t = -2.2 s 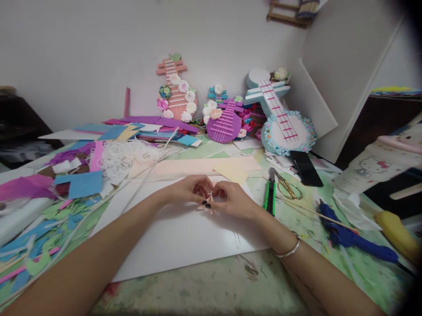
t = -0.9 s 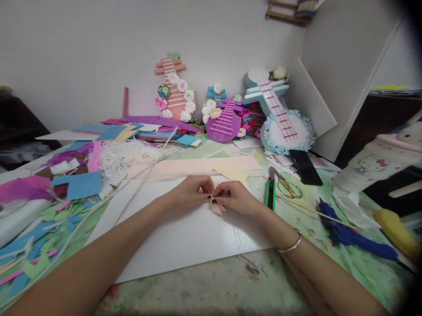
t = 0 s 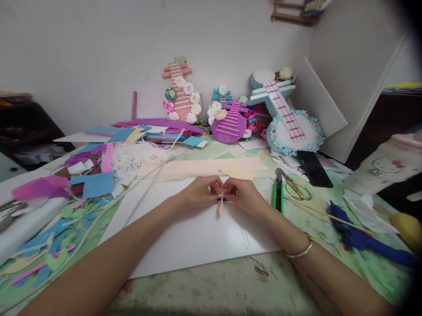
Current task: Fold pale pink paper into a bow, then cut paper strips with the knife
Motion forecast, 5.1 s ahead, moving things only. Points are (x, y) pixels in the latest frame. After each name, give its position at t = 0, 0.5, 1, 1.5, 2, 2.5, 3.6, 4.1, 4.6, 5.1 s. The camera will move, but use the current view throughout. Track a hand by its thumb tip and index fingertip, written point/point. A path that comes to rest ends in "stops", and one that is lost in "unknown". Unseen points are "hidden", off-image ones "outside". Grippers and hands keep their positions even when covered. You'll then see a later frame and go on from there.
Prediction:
left hand: (222, 198)/(221, 192) (222, 194)/(224, 193) (221, 195)/(218, 196) (220, 194)/(221, 198) (222, 192)/(222, 198) (220, 191)/(221, 196) (221, 191)/(220, 196) (220, 189)/(220, 193) (220, 189)/(223, 193) (228, 195)/(223, 205)
right hand: (225, 196)/(224, 193) (227, 193)/(226, 193) (230, 194)/(229, 196) (229, 193)/(222, 190) (228, 191)/(220, 188) (227, 192)/(220, 191) (226, 189)/(223, 191) (226, 188)/(225, 192) (229, 192)/(226, 195) (225, 198)/(230, 203)

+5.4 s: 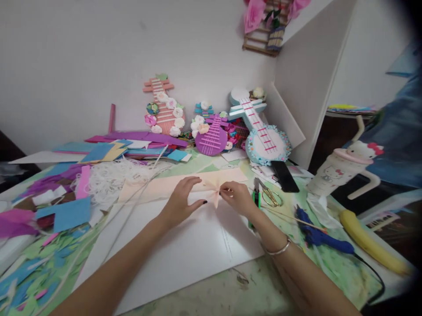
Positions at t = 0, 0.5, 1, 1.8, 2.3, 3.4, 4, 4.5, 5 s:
pale pink paper bow: (216, 192) (232, 161) (235, 160) stops
small pale pink paper strip: hidden hidden hidden hidden (252, 185) (253, 215) (257, 216) (262, 217) (262, 218)
gold-handled scissors: (268, 193) (268, 193) (268, 193) (268, 193) hidden (267, 189) (265, 179) (284, 180) (281, 191)
left hand: (204, 198)/(204, 184) (203, 254)/(215, 239) unknown
right hand: (222, 191)/(220, 193) (234, 156)/(235, 153) (251, 201)/(247, 197) (287, 208)/(283, 204) (255, 188)/(256, 186) (273, 193)/(272, 195) (265, 182)/(269, 183) (288, 181)/(286, 182) (285, 196)/(288, 195)

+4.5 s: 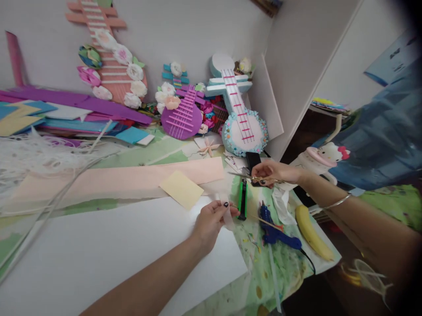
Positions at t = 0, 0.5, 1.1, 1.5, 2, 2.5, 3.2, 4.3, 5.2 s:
small pale pink paper strip: (227, 213) (226, 215) (227, 215) (227, 215) (227, 215) (227, 216) (228, 216) (177, 276) (177, 276)
gold-handled scissors: (254, 179) (249, 191) (241, 190) (241, 191) (242, 191) (242, 192) (249, 176) (224, 171) (224, 171)
pale yellow paper square: (181, 189) (181, 189) (181, 189) (181, 189) (181, 189) (181, 189) (181, 189) (166, 188) (174, 192)
white cable: (46, 206) (46, 206) (46, 206) (46, 206) (46, 206) (46, 206) (46, 206) (21, 226) outside
tangled bundle of white string: (33, 160) (33, 160) (33, 160) (33, 160) (33, 160) (33, 160) (33, 160) (33, 160) outside
left hand: (232, 202)/(231, 206) (232, 203)/(231, 205) (232, 204)/(231, 206) (233, 203)/(231, 207) (232, 203)/(231, 207) (232, 204)/(232, 206) (236, 208)/(234, 211) (107, 195)/(118, 192) outside/(19, 152)
right hand: (258, 183)/(256, 181) (252, 198)/(255, 195) (244, 196)/(249, 194) (245, 197)/(250, 195) (245, 198)/(250, 195) (247, 201)/(251, 197) (245, 182)/(253, 182) (177, 193)/(183, 178) (183, 197)/(186, 181)

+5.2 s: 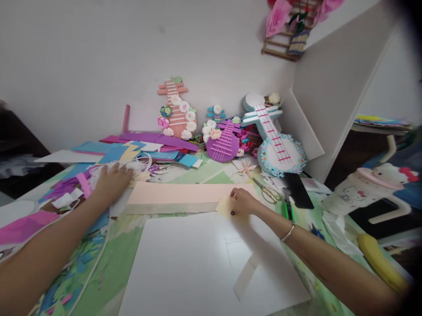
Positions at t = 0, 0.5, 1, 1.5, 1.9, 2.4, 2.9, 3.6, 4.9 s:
small pale pink paper strip: (247, 276) (247, 276) (247, 276) (256, 285) hidden hidden hidden hidden hidden
pale yellow paper square: (227, 207) (272, 194) (276, 196) stops
large pale pink paper sheet: (190, 197) (190, 197) (200, 197) (207, 204) (231, 233) (235, 262) (212, 255) (196, 250) (216, 224)
white foam board: (211, 263) (211, 263) (211, 263) (211, 263) (211, 263) (211, 263) (198, 268) (206, 267) (206, 267)
white cable: (110, 206) (114, 228) stops
tangled bundle of white string: (105, 176) (116, 181) stops
left hand: (125, 178)/(134, 174) (159, 181)/(163, 180) (171, 183)/(165, 184) unknown
right hand: (232, 212)/(232, 198) (265, 182)/(265, 177) (245, 259)/(231, 234) (269, 282)/(261, 280) (301, 236)/(289, 231) (321, 222)/(312, 206) (248, 232)/(242, 212) (255, 207)/(253, 207) (235, 273)/(221, 244)

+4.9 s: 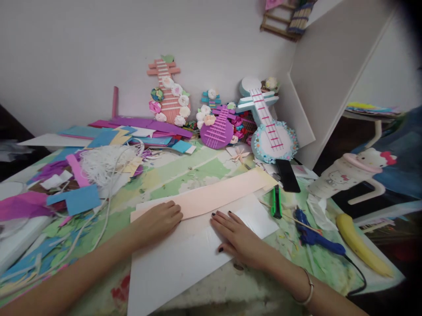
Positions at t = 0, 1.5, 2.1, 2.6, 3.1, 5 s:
large pale pink paper sheet: (206, 204) (202, 207) (200, 210) (200, 213) (193, 210) (193, 210)
white foam board: (194, 242) (194, 242) (194, 242) (196, 235) (185, 233) (185, 233)
right hand: (221, 245)/(210, 221) (234, 262)/(221, 238) (269, 289)/(243, 263) unknown

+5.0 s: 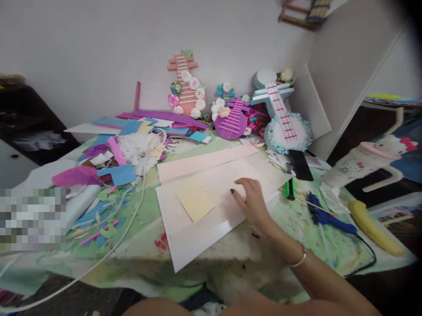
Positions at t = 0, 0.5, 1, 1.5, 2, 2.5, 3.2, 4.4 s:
large pale pink paper sheet: (218, 188) (218, 188) (218, 188) (217, 186) (222, 185) (227, 186) (231, 191) (226, 187)
green and black utility knife: (290, 188) (290, 188) (298, 180) (308, 177) (306, 165) (248, 183) (256, 184) (255, 179)
white foam board: (211, 206) (211, 206) (211, 206) (212, 203) (224, 194) (226, 199) stops
right hand: (237, 190)/(236, 184) (287, 186)/(294, 183) (296, 190)/(300, 188) (308, 190)/(311, 183) (316, 179)/(317, 174) (258, 197)/(255, 185) (262, 200)/(261, 189) (259, 192)/(260, 187)

